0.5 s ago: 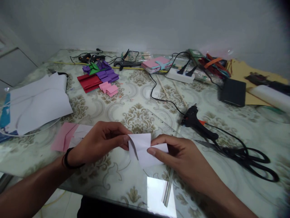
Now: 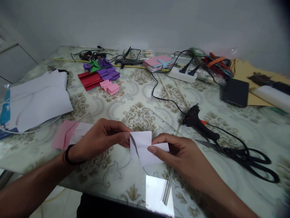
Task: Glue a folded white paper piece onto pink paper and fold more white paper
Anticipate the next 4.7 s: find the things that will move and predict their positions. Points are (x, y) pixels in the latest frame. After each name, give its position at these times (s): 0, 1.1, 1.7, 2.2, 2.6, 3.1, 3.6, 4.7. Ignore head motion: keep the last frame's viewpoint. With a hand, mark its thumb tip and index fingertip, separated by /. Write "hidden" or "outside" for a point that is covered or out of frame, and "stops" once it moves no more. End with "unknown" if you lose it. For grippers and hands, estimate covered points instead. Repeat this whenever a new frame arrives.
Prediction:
folded white paper piece: (146, 149) (146, 147) (147, 160) (131, 187) (129, 186) (133, 158) (134, 154) (143, 155)
left hand: (133, 137)/(136, 138) (138, 141)/(138, 143) (135, 137)/(134, 145) (139, 154)/(129, 165) (141, 156)/(131, 166) (137, 154)/(132, 159) (141, 151)/(129, 158) (134, 135)/(133, 137)
right hand: (146, 147)/(147, 149) (148, 144)/(149, 145) (152, 144)/(152, 145) (139, 159)/(141, 156) (141, 159)/(145, 158) (143, 150)/(145, 150) (145, 145)/(148, 145) (151, 141)/(144, 139)

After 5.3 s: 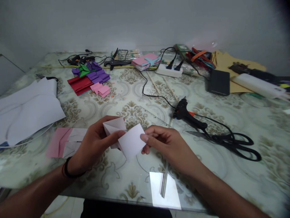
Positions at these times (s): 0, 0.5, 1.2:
folded white paper piece: (127, 138) (128, 135) (140, 130)
left hand: (123, 131)/(121, 121) (120, 122)/(122, 124) (133, 190)/(131, 128)
right hand: (139, 135)/(140, 139) (138, 150)/(136, 128) (152, 130)/(153, 117)

